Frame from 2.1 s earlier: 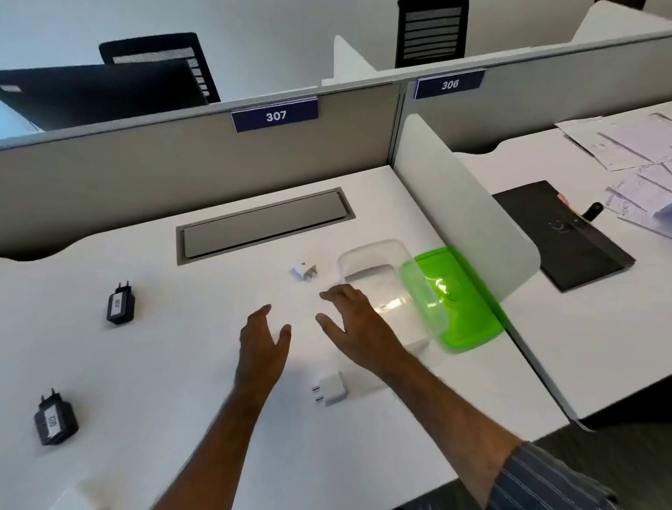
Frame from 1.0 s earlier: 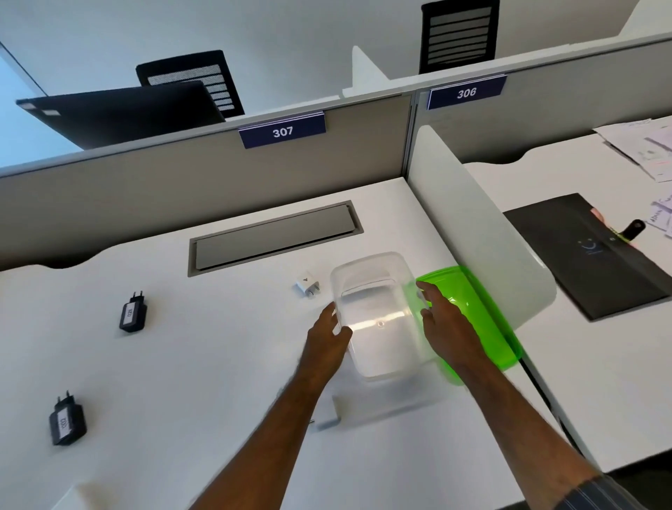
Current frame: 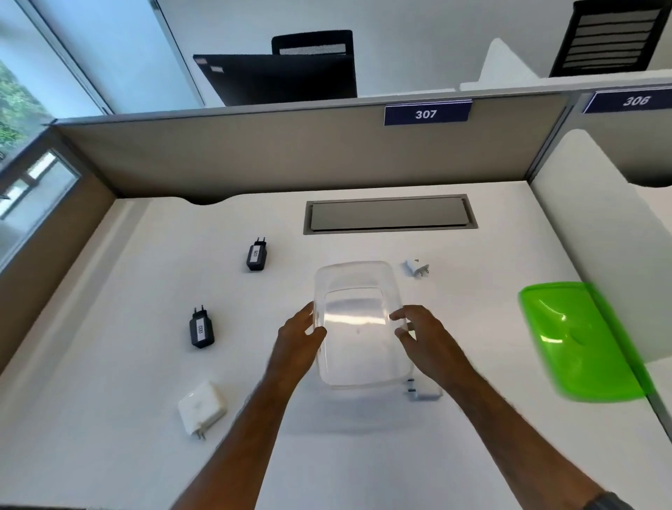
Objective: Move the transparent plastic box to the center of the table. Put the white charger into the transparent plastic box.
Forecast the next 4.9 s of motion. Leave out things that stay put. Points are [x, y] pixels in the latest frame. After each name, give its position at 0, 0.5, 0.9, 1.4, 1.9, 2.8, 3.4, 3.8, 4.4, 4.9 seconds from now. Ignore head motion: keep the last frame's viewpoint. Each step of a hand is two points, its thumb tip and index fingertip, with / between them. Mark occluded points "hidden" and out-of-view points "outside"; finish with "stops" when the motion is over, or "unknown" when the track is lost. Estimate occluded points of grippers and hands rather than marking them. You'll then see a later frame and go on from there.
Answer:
transparent plastic box: [360, 324] [315, 339] stops
large white square charger: [202, 408] [202, 408] [202, 408] [202, 408] [197, 407] [195, 390] [281, 336] [303, 353] [299, 368] [301, 370]
left hand: [319, 331]/[321, 302] [278, 345]/[284, 319] [278, 335]/[270, 315] [197, 378]/[190, 360] [154, 415]/[135, 400] [156, 418]/[134, 401] [221, 379]/[204, 359] [230, 375]/[210, 355] stops
right hand: [397, 332]/[389, 321] [352, 351]/[347, 339] [346, 349]/[345, 335] [277, 359]/[273, 343] [210, 413]/[198, 380] [203, 409]/[186, 365] [281, 362]/[285, 313] [304, 377]/[304, 337] [303, 393]/[302, 355] [297, 359]/[299, 331]

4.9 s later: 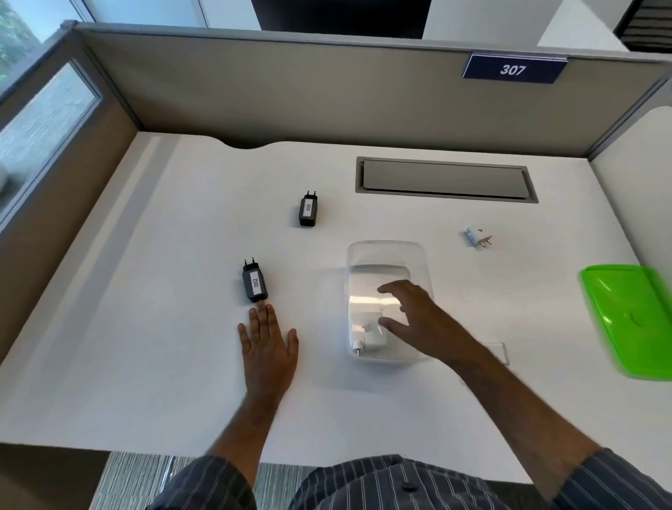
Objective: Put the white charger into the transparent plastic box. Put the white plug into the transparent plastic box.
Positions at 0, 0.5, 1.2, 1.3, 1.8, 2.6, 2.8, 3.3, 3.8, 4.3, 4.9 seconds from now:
white rectangular plug: [498, 353] [492, 354] [484, 355] [484, 355] [476, 311] [395, 327] [398, 336] [402, 350] stops
left hand: [289, 333]/[265, 309] [301, 342]/[279, 317] [323, 352]/[299, 328] stops
right hand: [380, 321]/[380, 292] [464, 317]/[464, 301] [495, 374]/[487, 346] [491, 370]/[485, 346] [480, 327]/[478, 300] [416, 339]/[410, 321] [419, 329]/[407, 321] [422, 332]/[409, 331] [439, 262]/[439, 254] [475, 255]/[479, 228] [472, 246]/[472, 232]

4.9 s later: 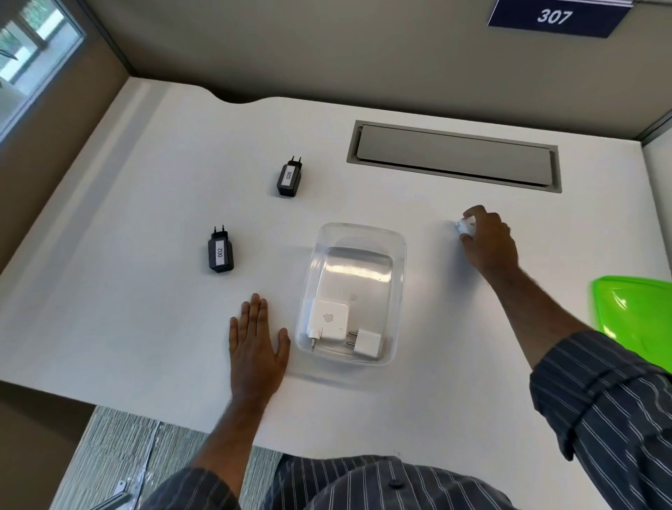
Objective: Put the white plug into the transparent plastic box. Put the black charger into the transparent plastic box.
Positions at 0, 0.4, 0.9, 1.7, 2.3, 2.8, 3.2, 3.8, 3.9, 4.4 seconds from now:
small white plug with logo: [467, 226] [448, 231] [363, 293] [365, 319] stops
black charger with label: [220, 251] [220, 251] [220, 251] [220, 251] [220, 251] [220, 251] [219, 252] [232, 258] [242, 255] [319, 258]
right hand: [464, 237]/[468, 221] [444, 248]/[448, 220] [369, 308]/[360, 284] [372, 306]/[361, 301] [315, 230]/[315, 224] [252, 248]/[225, 242] [231, 251]/[213, 255] [246, 255]/[219, 242] [249, 262]/[231, 239] [314, 278]/[321, 253]

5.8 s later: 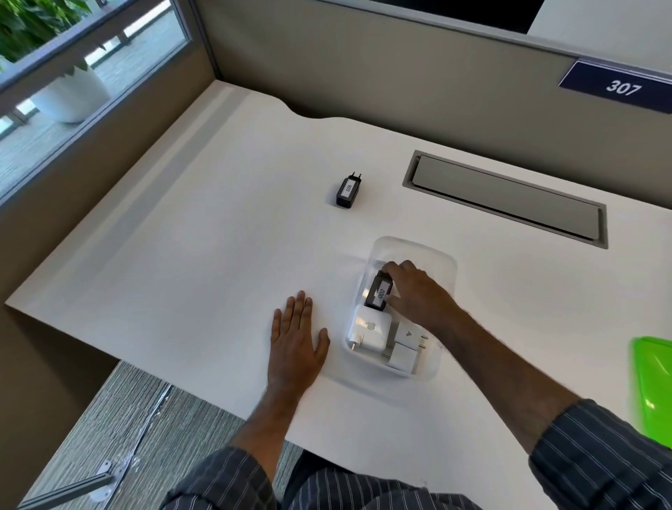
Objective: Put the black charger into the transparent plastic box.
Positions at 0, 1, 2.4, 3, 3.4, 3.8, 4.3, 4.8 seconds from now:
black charger with label: [349, 190] [349, 190] [344, 192] [365, 191] [389, 237] [398, 291] [395, 294] [393, 295]
right hand: [390, 300]/[383, 275] [380, 282]/[379, 268] [344, 207]/[351, 185] [363, 207]/[371, 187] [382, 266]/[396, 232] [392, 316]/[399, 279] [391, 313]/[394, 287] [393, 309]/[394, 288]

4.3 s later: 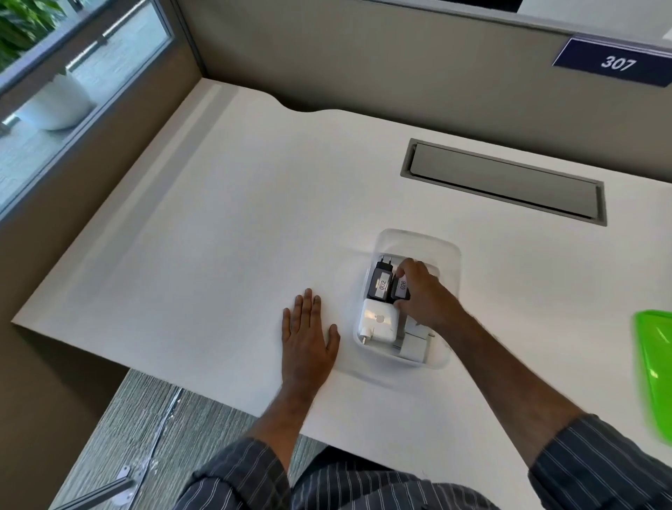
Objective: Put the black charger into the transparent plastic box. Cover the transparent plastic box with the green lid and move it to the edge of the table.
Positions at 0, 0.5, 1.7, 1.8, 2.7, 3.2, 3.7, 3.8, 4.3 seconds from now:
green plastic lid: [656, 370] [656, 370] [656, 370] [656, 370] [656, 370] outside outside outside outside
left hand: [328, 327]/[313, 298] [329, 328]/[313, 299] [387, 268]/[370, 235] [411, 275]/[394, 240] [598, 365]/[578, 321] outside/[653, 366] [669, 389]/[662, 358] [657, 382]/[648, 351] [606, 353]/[621, 330]
right hand: [399, 305]/[400, 279] [401, 301]/[400, 280] [514, 337]/[533, 320] [531, 344]/[547, 327] outside outside outside outside outside

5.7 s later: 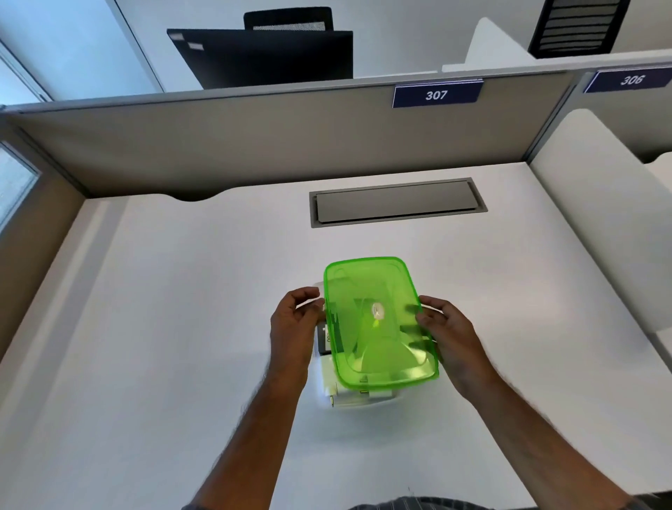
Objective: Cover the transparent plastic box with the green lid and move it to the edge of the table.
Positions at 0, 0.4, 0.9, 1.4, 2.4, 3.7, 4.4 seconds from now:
green plastic lid: [379, 322] [356, 340] stops
left hand: [317, 307]/[316, 296] [309, 311]/[302, 300] [315, 308]/[307, 294] [316, 310]/[308, 295] [323, 334]/[309, 317] [332, 390]/[313, 404] [332, 390]/[313, 406]
right hand: [418, 319]/[417, 304] [394, 335]/[395, 315] [395, 331]/[395, 314] [366, 310]/[379, 278] [352, 317]/[370, 282] [373, 341]/[396, 319] [395, 383]/[409, 404]

